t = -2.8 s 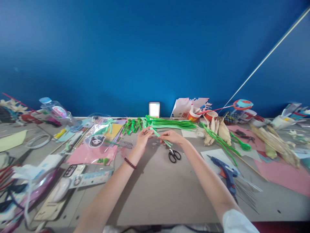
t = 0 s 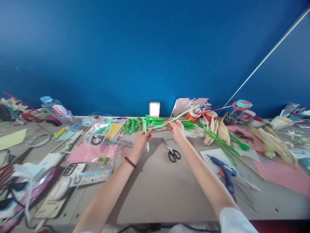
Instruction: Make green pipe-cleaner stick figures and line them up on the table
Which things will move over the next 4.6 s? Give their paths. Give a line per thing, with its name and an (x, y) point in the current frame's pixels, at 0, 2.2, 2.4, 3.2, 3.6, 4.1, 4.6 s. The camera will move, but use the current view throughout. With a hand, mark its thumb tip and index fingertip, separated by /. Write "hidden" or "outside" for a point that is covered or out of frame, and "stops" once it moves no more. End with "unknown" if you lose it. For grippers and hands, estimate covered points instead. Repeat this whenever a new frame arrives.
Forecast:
long light green pipe cleaner: (173, 119) (154, 149) (155, 150) (158, 148) (161, 132) (163, 131) (165, 131)
left hand: (153, 129)/(153, 128) (158, 131)/(157, 133) (159, 132)/(156, 135) (164, 138)/(161, 137) (162, 138)/(161, 141) (161, 136)/(161, 141) (159, 138)/(160, 141)
right hand: (169, 121)/(171, 120) (158, 130)/(157, 129) (158, 130)/(157, 130) (159, 130)/(160, 132) (168, 122)/(168, 125) (173, 119)/(173, 121) (174, 118)/(175, 121)

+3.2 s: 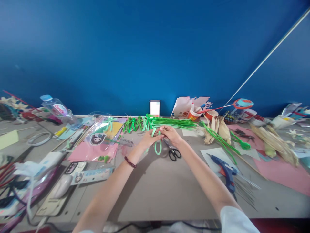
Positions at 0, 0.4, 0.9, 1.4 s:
long light green pipe cleaner: (158, 146) (162, 131) (164, 129) (165, 130)
right hand: (159, 129)/(160, 131) (169, 120)/(169, 123) (173, 118)/(174, 120) (175, 117)/(175, 120)

